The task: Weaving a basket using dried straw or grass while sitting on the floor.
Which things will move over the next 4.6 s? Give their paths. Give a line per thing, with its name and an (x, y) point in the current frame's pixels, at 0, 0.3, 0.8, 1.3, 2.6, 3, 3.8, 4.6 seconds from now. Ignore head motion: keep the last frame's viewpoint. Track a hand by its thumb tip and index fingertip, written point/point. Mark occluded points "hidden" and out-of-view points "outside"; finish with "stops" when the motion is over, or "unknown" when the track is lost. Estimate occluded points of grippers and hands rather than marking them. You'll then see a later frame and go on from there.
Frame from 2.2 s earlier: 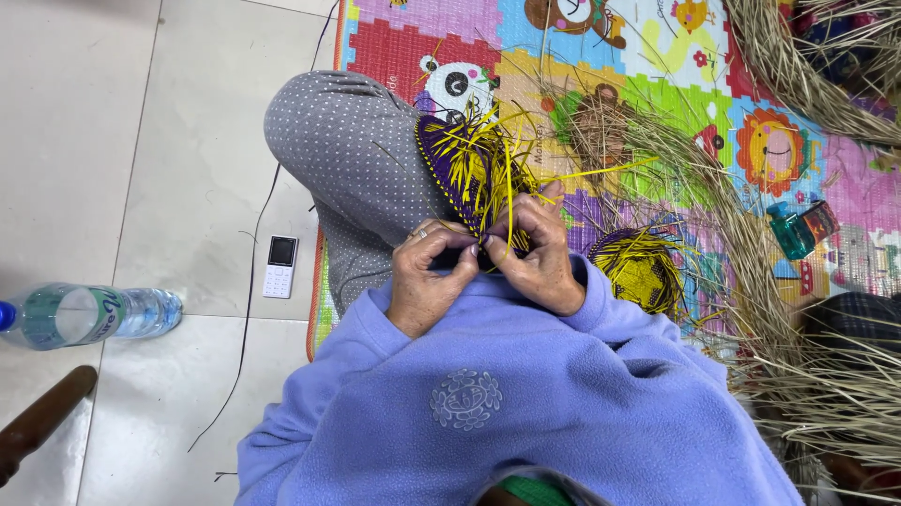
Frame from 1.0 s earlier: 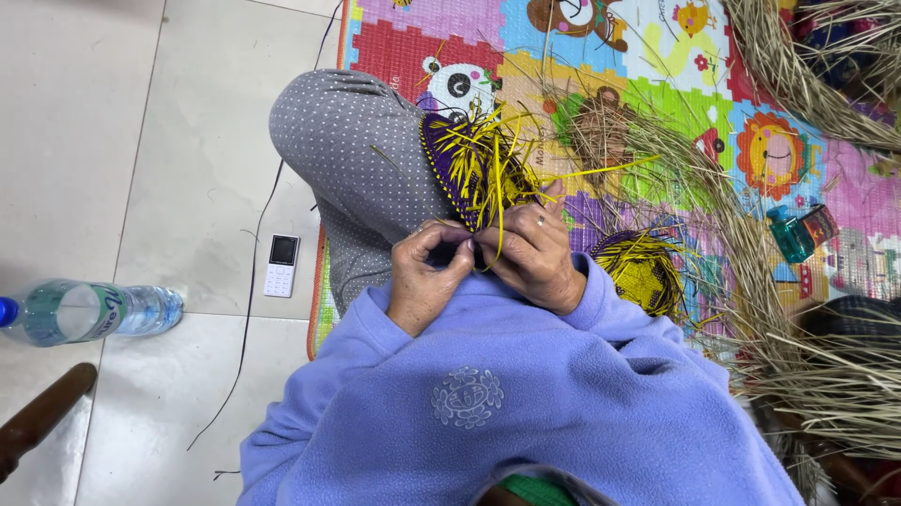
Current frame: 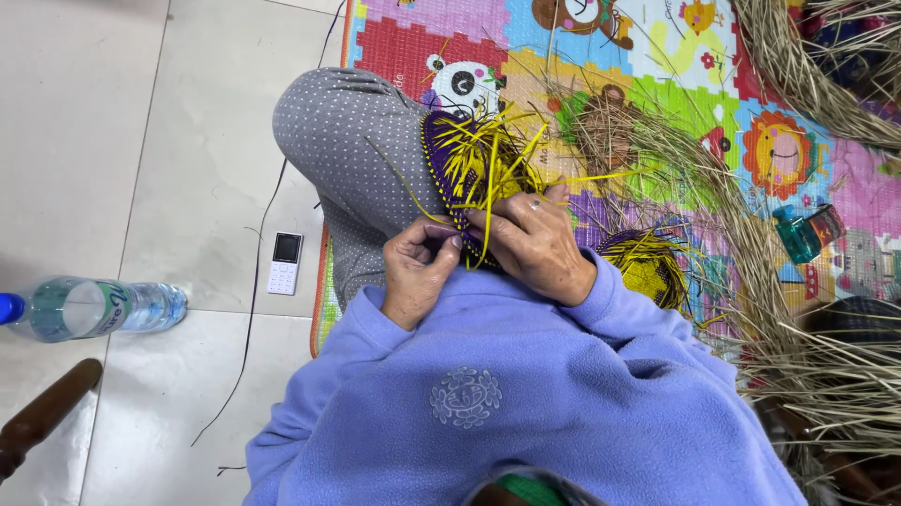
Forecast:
purple and yellow woven straw basket: (479, 171) (478, 172) (473, 167) (477, 174) (475, 172) (477, 175) (479, 169) (454, 167)
left hand: (461, 241)/(461, 239) (462, 243)/(462, 238) (458, 238)/(456, 232) (457, 241)/(454, 237) (462, 242)/(459, 239) (461, 240)/(458, 237) (460, 243)/(456, 241) (438, 243)/(435, 240)
right hand: (480, 225)/(470, 216) (478, 225)/(474, 222) (478, 216)/(471, 211) (485, 199)/(466, 200) (477, 215)/(476, 210) (494, 216)/(487, 215) (472, 223)/(491, 220) (445, 227)/(453, 226)

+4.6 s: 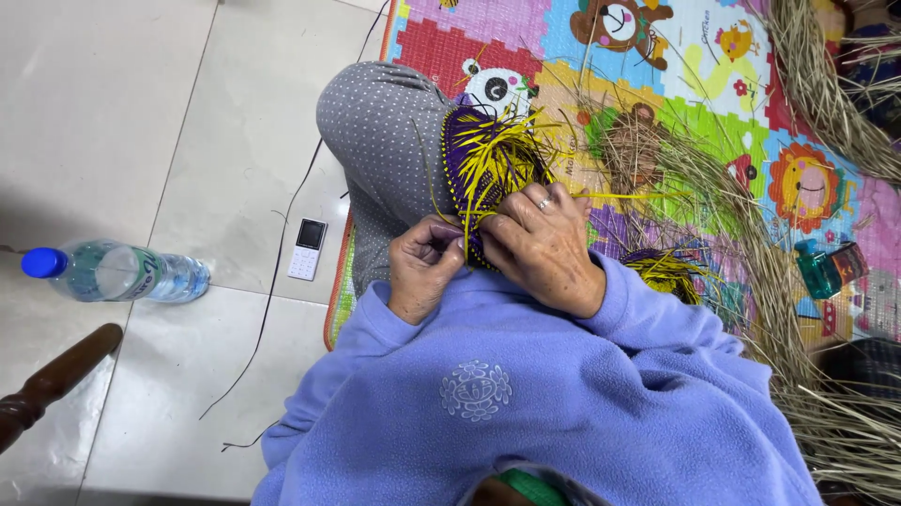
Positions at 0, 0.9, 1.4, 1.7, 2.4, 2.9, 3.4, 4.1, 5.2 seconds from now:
left hand: (467, 243)/(464, 240) (422, 231)/(424, 229) (424, 226)/(421, 222) (427, 225)/(425, 224) (424, 230)/(422, 226) (431, 222)/(416, 215) (427, 223)/(412, 219) (424, 223)/(400, 224) (429, 231)/(427, 230)
right hand: (479, 227)/(487, 226) (443, 196)/(448, 190) (437, 197)/(437, 194) (443, 215)/(431, 215) (407, 204)/(409, 206) (431, 201)/(418, 199) (419, 198)/(411, 201) (415, 215)/(402, 209) (445, 254)/(442, 258)

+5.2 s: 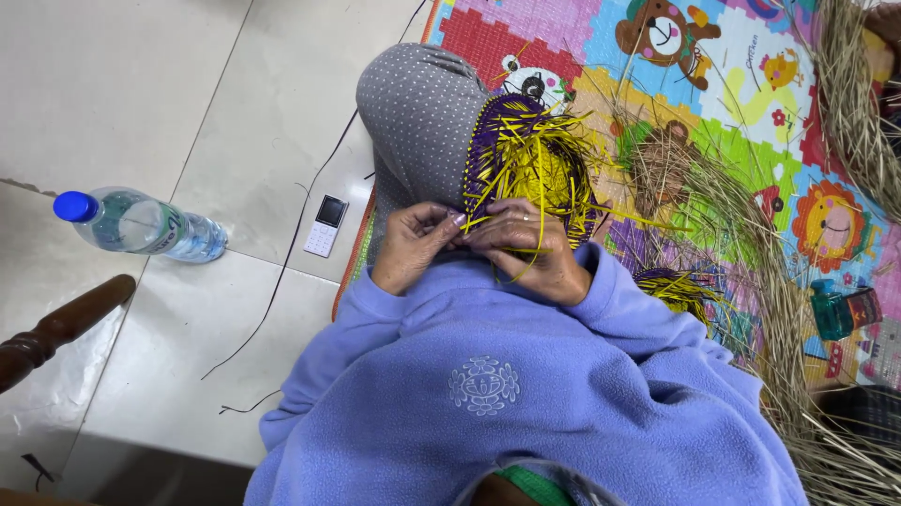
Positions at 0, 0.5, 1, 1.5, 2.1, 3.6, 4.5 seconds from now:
purple and yellow woven straw basket: (529, 169) (532, 173) (535, 170) (539, 168) (534, 166) (524, 156) (506, 150)
left hand: (458, 221)/(456, 221) (464, 221)/(463, 224) (468, 217)/(463, 223) (460, 228)/(466, 225) (468, 233)/(463, 234) (440, 193)/(441, 193) (420, 175)/(422, 171)
right hand: (477, 245)/(474, 249) (477, 284)/(452, 272) (478, 259)/(461, 253) (484, 215)/(484, 213) (474, 213)/(465, 199) (468, 234)/(458, 218) (434, 220)/(430, 206)

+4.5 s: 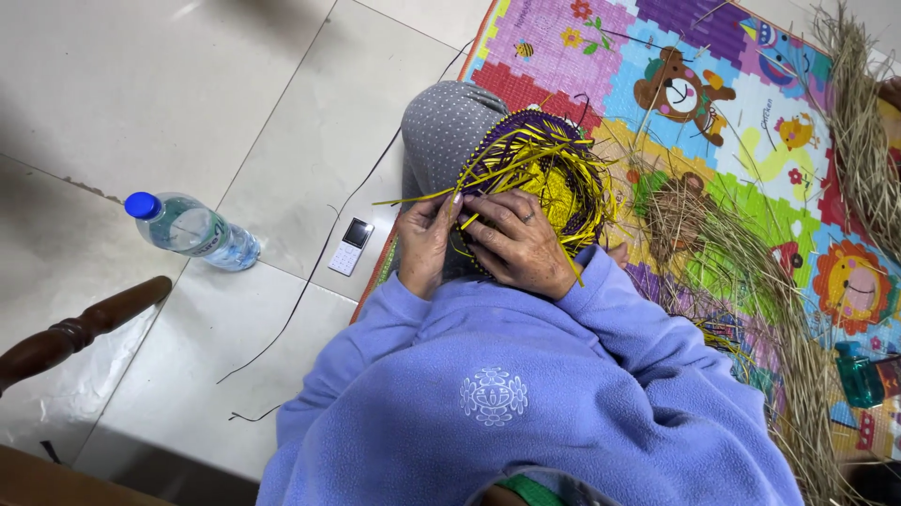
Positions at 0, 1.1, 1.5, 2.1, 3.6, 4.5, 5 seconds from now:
purple and yellow woven straw basket: (535, 183) (459, 272) (480, 259) (477, 275) (490, 287) stops
left hand: (456, 202)/(458, 199) (505, 218)/(511, 212) (534, 202)/(528, 200) (536, 211)/(529, 208) (553, 241)/(537, 248) (546, 241)/(527, 248) (548, 248)/(526, 253)
right hand: (465, 239)/(463, 226) (526, 229)/(535, 193) (552, 181)/(556, 178) (619, 94)/(624, 88) (571, 230)/(574, 218) (550, 244)/(564, 232) (551, 244)/(563, 231)

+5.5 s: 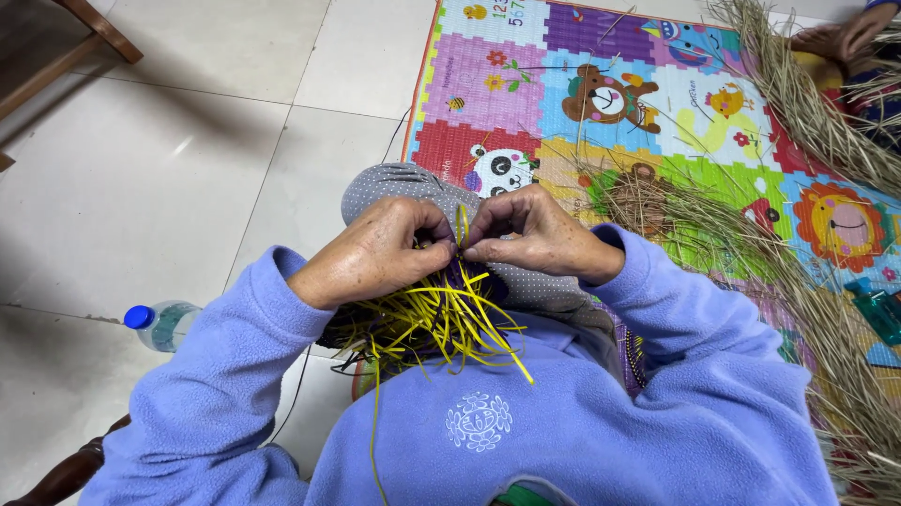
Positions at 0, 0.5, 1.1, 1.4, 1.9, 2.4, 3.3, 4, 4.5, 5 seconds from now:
purple and yellow woven straw basket: (417, 306) (416, 292) (428, 259) (433, 259) (435, 252) (424, 254) (423, 282) (406, 115) (395, 183) (392, 161)
left hand: (446, 251)/(437, 258) (433, 235)/(430, 239) (466, 188)/(472, 181) (456, 194)/(459, 171) (425, 190)/(430, 184) (375, 110)/(374, 120) (441, 222)/(442, 213) (313, 83)/(301, 43) (318, 169)/(302, 150) (414, 243)/(389, 230)
right hand: (475, 257)/(474, 247) (478, 214)/(471, 202) (477, 175)/(476, 169) (479, 190)/(480, 183) (477, 194)/(478, 190) (479, 207)/(473, 207) (520, 212)/(501, 211) (510, 140)/(488, 121) (267, 91)/(278, 90) (405, 285)/(408, 276)

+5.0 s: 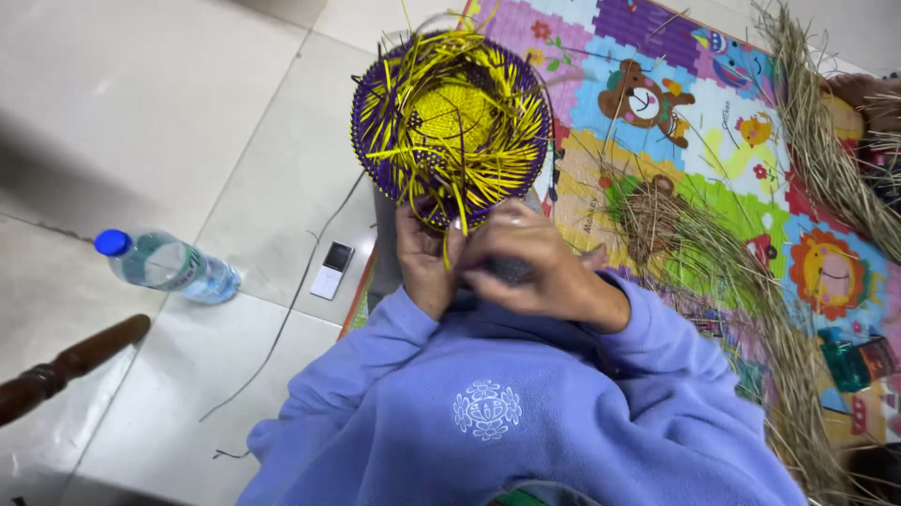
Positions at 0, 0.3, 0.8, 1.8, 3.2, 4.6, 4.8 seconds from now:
purple and yellow woven straw basket: (450, 126) (454, 127) (456, 140) (460, 149) (447, 153) (449, 158) (448, 161)
left hand: (456, 221)/(432, 202) (475, 234)/(444, 212) (445, 254)/(442, 243) (476, 252)/(478, 270) (482, 251)/(484, 263) (488, 255)/(488, 266) (490, 258)/(491, 269)
right hand: (461, 275)/(464, 266) (500, 253)/(509, 245) (500, 260)/(509, 255) (510, 252)/(505, 248) (523, 265)/(525, 265) (521, 263)/(519, 258) (523, 273)/(521, 271)

